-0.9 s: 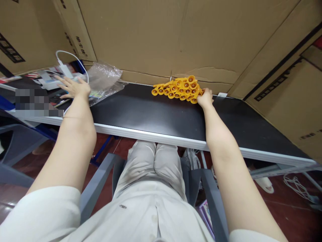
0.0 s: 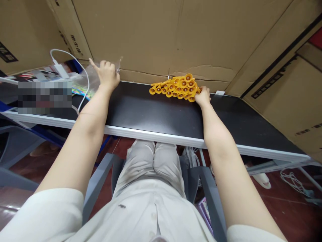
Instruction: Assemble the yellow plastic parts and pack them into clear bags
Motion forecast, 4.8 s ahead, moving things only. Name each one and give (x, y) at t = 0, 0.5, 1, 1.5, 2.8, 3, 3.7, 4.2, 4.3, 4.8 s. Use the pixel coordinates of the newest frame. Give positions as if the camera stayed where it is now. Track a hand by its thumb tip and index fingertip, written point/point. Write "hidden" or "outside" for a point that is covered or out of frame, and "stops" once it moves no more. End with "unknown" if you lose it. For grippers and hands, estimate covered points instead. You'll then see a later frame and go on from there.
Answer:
clear plastic bag with colorful header: (101, 81) (129, 73) (128, 89) (125, 88) (125, 88) (128, 89) (134, 89) (141, 91) (142, 91) (143, 93)
yellow plastic toy horn: (157, 87) (157, 87) (157, 87) (157, 86) (154, 80) (157, 83) (155, 92) (149, 97) stops
left hand: (116, 72)/(115, 68) (137, 74)/(140, 71) (133, 98)/(136, 96) (138, 93)/(134, 90) (138, 95)/(139, 94) (139, 96)/(140, 95) (145, 91)/(148, 90) (131, 84)/(131, 81) (126, 87)/(123, 83) (125, 91)/(127, 87)
right hand: (191, 93)/(196, 89) (192, 93)/(196, 89) (193, 89)/(197, 82) (156, 89)/(153, 82) (158, 85)/(158, 82) (162, 88)/(162, 82) (156, 97)/(154, 90) (155, 102)/(154, 97) stops

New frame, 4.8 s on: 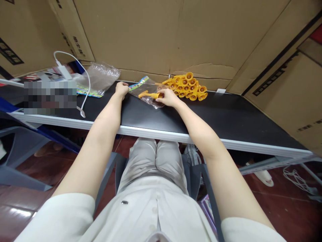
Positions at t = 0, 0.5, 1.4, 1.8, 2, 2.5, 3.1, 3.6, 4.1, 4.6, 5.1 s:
clear plastic bag with colorful header: (146, 91) (157, 93) (156, 94) (148, 91) (148, 92) (148, 93) (148, 93) (148, 92) (140, 91) (140, 91) (144, 93)
yellow plastic toy horn: (151, 95) (150, 94) (146, 98) (139, 95) (140, 96) (140, 96) (140, 96) (140, 96) (134, 95) (133, 94) (140, 96)
yellow plastic toy horn: hidden hidden hidden hidden hidden hidden (176, 80) (172, 76) (167, 81) (162, 91) (154, 94)
left hand: (127, 91)/(128, 86) (136, 94)/(139, 89) (138, 95)/(142, 93) (133, 94)/(132, 90) (133, 94)/(132, 89) (134, 96)/(137, 93) (134, 96)/(137, 92) (135, 96)/(137, 92) (132, 93)/(130, 89) (130, 94)/(128, 90) (134, 93)/(135, 94)
right hand: (157, 100)/(156, 96) (155, 99)/(155, 98) (154, 101)/(152, 97) (170, 87)/(164, 86) (177, 85)/(174, 77) (174, 87)/(174, 77) (174, 84)/(173, 77) (174, 82)/(172, 77) (172, 83)/(171, 79) (167, 94)/(165, 88) (157, 98)/(157, 92)

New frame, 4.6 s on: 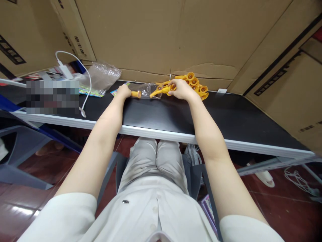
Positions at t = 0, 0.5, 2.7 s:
clear plastic bag with colorful header: (141, 91) (145, 93) (154, 95)
yellow plastic toy horn: (134, 94) (141, 96) (149, 99)
yellow plastic toy horn: (163, 91) (155, 93) (153, 91)
left hand: (131, 94)/(129, 90) (135, 93)/(136, 94) (142, 96)/(146, 92)
right hand: (168, 94)/(166, 88) (158, 98)/(158, 92) (167, 95)/(162, 95)

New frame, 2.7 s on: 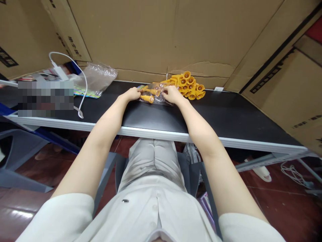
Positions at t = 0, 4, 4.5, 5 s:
clear plastic bag with colorful header: (151, 94) (130, 91) (134, 92) hidden
yellow plastic toy horn: (146, 99) (129, 96) (129, 96) hidden
yellow plastic toy horn: (150, 91) (131, 89) (132, 89) hidden
yellow plastic toy horn: hidden (168, 101) (158, 97) (159, 86)
left hand: (139, 95)/(143, 92) (126, 93)/(121, 88) (126, 94)/(121, 89) unknown
right hand: (164, 94)/(159, 94) (157, 107)/(161, 102) (158, 101)/(154, 97) (157, 91)/(156, 84)

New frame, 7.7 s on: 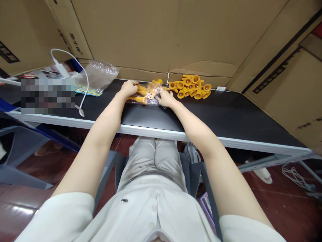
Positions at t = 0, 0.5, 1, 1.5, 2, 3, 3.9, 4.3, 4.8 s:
clear plastic bag with colorful header: (143, 94) (143, 93) (135, 90) (138, 91) (143, 94) (143, 96) (145, 95) (143, 95) (140, 94)
yellow plastic toy horn: (142, 92) (139, 91) (133, 88) (135, 89) (141, 89) (142, 90) (142, 88) (141, 88) (139, 88)
yellow plastic toy horn: (150, 94) (145, 93) (138, 91) (140, 92) (143, 94) (143, 94) (141, 95) (141, 93) (139, 93)
yellow plastic toy horn: hidden (162, 89) (158, 89) (160, 83) (155, 92) (152, 98) (150, 96) (149, 95) (146, 96)
left hand: (137, 91)/(137, 84) (136, 93)/(135, 86) (131, 90)/(127, 84) (131, 88)/(131, 83) (136, 89)/(140, 86) (147, 92)/(146, 88) (138, 88)/(140, 84) (137, 89)/(139, 86) (136, 90)/(137, 86)
right hand: (158, 98)/(156, 90) (170, 91)/(163, 86) (164, 95)/(164, 85) (167, 88)/(165, 83) (158, 95)/(154, 92) (150, 100)/(154, 104) unknown

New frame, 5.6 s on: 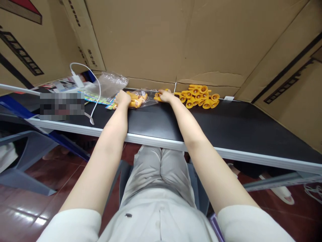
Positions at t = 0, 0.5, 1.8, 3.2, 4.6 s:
clear plastic bag with colorful header: (135, 99) (137, 99) (151, 103) (157, 103) (153, 104)
yellow plastic toy horn: (132, 104) (133, 105) (142, 107) (152, 108) (150, 108)
yellow plastic toy horn: (133, 96) (135, 96) (147, 97) (152, 101) (153, 98)
yellow plastic toy horn: (137, 99) (138, 100) (147, 102) (154, 105) (152, 103)
yellow plastic toy horn: (141, 100) (142, 101) (156, 104) (159, 107) (157, 107)
yellow plastic toy horn: (160, 95) (171, 94) (176, 105) (167, 105) (160, 105)
left hand: (129, 97)/(124, 93) (129, 98)/(125, 95) (140, 99)/(142, 96) (159, 98)/(160, 96) (149, 96)/(150, 95)
right hand: (159, 97)/(157, 92) (175, 102)/(170, 100) (172, 102)/(171, 99) (163, 105)/(165, 103) (163, 108)/(163, 102)

